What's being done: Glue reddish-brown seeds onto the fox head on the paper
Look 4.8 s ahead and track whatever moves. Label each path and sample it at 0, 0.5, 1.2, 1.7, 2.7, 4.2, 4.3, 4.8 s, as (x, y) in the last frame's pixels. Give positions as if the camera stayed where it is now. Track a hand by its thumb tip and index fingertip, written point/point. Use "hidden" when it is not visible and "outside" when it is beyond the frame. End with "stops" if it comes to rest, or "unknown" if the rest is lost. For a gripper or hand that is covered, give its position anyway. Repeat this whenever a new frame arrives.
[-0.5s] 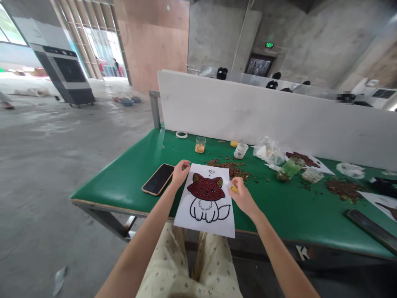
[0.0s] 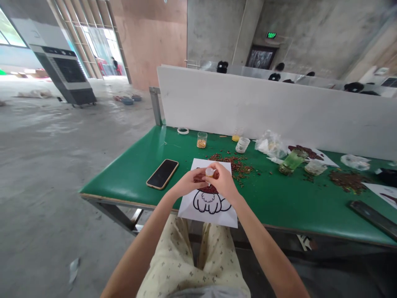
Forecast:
small glue bottle with yellow label: (210, 174) (200, 179) (202, 179) (202, 179) (203, 179) (201, 187) (202, 187) (204, 181)
left hand: (208, 183)/(213, 173) (203, 184)/(202, 179) (202, 185)/(204, 183) (201, 184)/(203, 183) (201, 183)/(206, 180) (197, 189)/(201, 186) (198, 189)/(203, 185) (204, 185)/(204, 185)
right hand: (204, 177)/(208, 172) (195, 190)/(194, 175) (197, 186)/(196, 179) (197, 185)/(196, 178) (199, 183)/(199, 179) (197, 193)/(194, 182) (198, 193)/(196, 181) (202, 187)/(199, 174)

